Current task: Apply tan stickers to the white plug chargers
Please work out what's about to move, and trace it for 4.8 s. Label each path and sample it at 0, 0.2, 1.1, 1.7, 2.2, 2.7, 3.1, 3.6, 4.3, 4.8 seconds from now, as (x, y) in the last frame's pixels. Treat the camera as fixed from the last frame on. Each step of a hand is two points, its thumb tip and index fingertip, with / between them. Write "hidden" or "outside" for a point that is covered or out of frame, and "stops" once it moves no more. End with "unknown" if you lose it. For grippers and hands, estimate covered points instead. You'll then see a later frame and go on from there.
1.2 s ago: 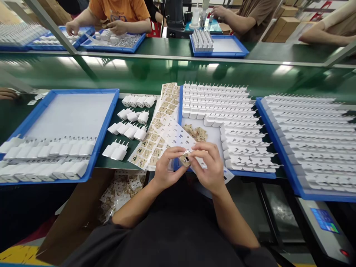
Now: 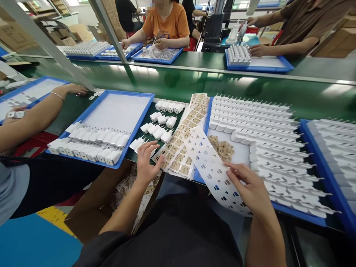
white sticker backing sheet: (214, 171) (221, 187) (215, 186) (218, 194) (215, 191) (186, 171) (132, 189) (134, 195) hidden hidden
tan sticker: hidden hidden hidden (207, 167) (204, 172) hidden hidden hidden (223, 188) (225, 182)
left hand: (164, 154)/(161, 146) (191, 145)/(189, 131) (214, 165)/(212, 150) (208, 165)/(206, 154) (206, 161)/(204, 150) (169, 154)/(171, 151) (116, 188)/(116, 191) (143, 185)/(143, 184) (235, 139)/(240, 128) (237, 139)/(246, 136)
right hand: (228, 171)/(223, 164) (237, 186)/(230, 179) (215, 178)/(212, 166) (212, 169)/(209, 166) (210, 181)/(207, 181) (218, 192)/(216, 192) (215, 188)/(214, 187) (219, 186)/(218, 185) (232, 185)/(228, 185) (233, 186)/(229, 187)

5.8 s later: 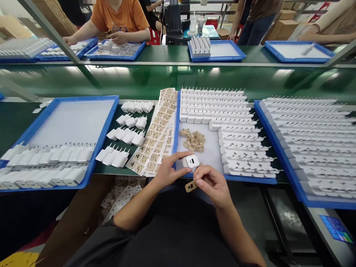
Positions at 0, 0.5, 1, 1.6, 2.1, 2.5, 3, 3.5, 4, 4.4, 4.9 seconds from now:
tan sticker: (191, 186) (196, 166) (195, 165) (194, 165) (199, 163) (196, 164) (195, 163) (194, 163) (192, 164) stops
left hand: (191, 169)/(191, 153) (193, 174)/(197, 157) (192, 173)/(197, 157) (192, 173)/(196, 157) (192, 170)/(195, 155) (192, 170)/(196, 155) (193, 171)/(196, 156) (192, 171)/(196, 156) (192, 173)/(194, 158) (193, 172)/(192, 160) (193, 175)/(192, 161)
right hand: (197, 179)/(197, 180) (203, 162)/(204, 162) (202, 161)/(202, 162) (199, 161)/(201, 160) (205, 159)/(206, 160) (200, 159)/(202, 160) (200, 159)/(201, 161) (199, 159)/(199, 160) (200, 158)/(204, 156) (192, 162)/(193, 158) (197, 162)/(194, 157)

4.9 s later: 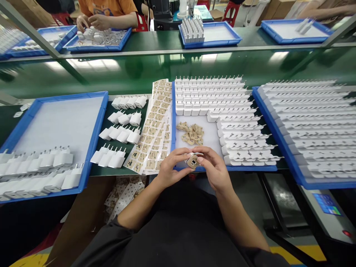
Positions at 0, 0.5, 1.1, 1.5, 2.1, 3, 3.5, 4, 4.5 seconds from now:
white plug charger: (116, 159) (116, 159) (116, 159) (116, 159) (116, 159) (120, 155) (81, 143) hidden hidden
white plug charger: (192, 160) (185, 157) (67, 151) (77, 151) (76, 152) (76, 152) hidden hidden hidden
bunch of white plug chargers: (107, 158) (107, 158) (107, 158) (107, 158) (112, 155) (115, 154) (74, 141) (67, 135) (69, 135)
left hand: (194, 170)/(192, 156) (191, 166)/(186, 147) (72, 151)/(64, 145) (81, 156)/(77, 152) (130, 160)/(105, 142) (126, 161)/(112, 143) (95, 148)/(70, 130) (94, 136)/(71, 123) (131, 139)/(117, 119)
right hand: (197, 157)/(193, 152) (203, 143)/(203, 135) (196, 146)/(195, 140) (196, 147)/(194, 142) (195, 148)/(193, 145) stops

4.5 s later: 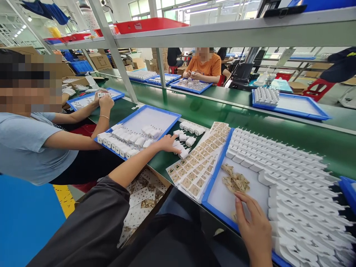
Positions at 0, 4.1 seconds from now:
row of white plug chargers: (179, 147) (145, 129)
left hand: (181, 155)/(178, 136) (192, 142)/(193, 136)
right hand: (238, 201)/(235, 195) (206, 228)/(205, 213)

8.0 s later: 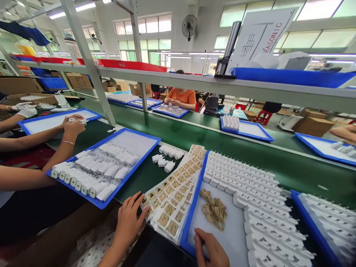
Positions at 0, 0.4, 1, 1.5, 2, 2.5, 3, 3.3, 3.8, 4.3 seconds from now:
sheet of tan stickers: (174, 180) (175, 181) (182, 196) (181, 222) (171, 206) (168, 210) (165, 205) (167, 196) (170, 197) (170, 197)
tan sticker: hidden hidden hidden hidden hidden hidden (204, 222) (214, 236) (215, 238) (211, 240)
white plug charger: hidden hidden hidden hidden hidden hidden hidden hidden (240, 199) (180, 209)
left hand: (146, 204)/(145, 195) (151, 203)/(148, 192) (168, 219)/(177, 217) (175, 229)/(173, 217) (185, 226)/(189, 214) (204, 225)/(210, 216) (202, 220)/(208, 210) (203, 201)/(207, 197) (239, 205)/(242, 198) (178, 216)/(179, 197)

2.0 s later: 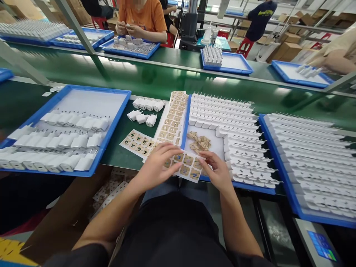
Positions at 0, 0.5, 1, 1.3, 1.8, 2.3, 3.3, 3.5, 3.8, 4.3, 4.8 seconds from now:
sheet of tan stickers: (161, 154) (158, 159) (153, 155) (154, 148) (157, 147) stops
tan sticker: hidden hidden (195, 156) (203, 163) (204, 163) (202, 166) (184, 167) (183, 168) (183, 167) (180, 167) (178, 168)
white plug charger: hidden hidden hidden hidden (223, 131) (171, 154) (179, 167) stops
left hand: (178, 164)/(181, 155) (195, 159)/(199, 151) (193, 155)/(197, 147) (191, 141)/(195, 138) (223, 136)/(225, 130) (170, 160)/(168, 145) (181, 173)/(180, 161) (182, 173)/(180, 161) (182, 173)/(180, 160) (181, 173)/(179, 160) (179, 174)/(177, 162)
right hand: (201, 160)/(198, 154) (199, 163)/(194, 159) (200, 159)/(196, 160) (210, 162)/(208, 163) (210, 164)/(207, 164) (207, 166)/(206, 166) (190, 163)/(190, 163) (189, 163)/(189, 163) (189, 163)/(188, 162) (186, 163)/(187, 162) (184, 161)/(187, 156)

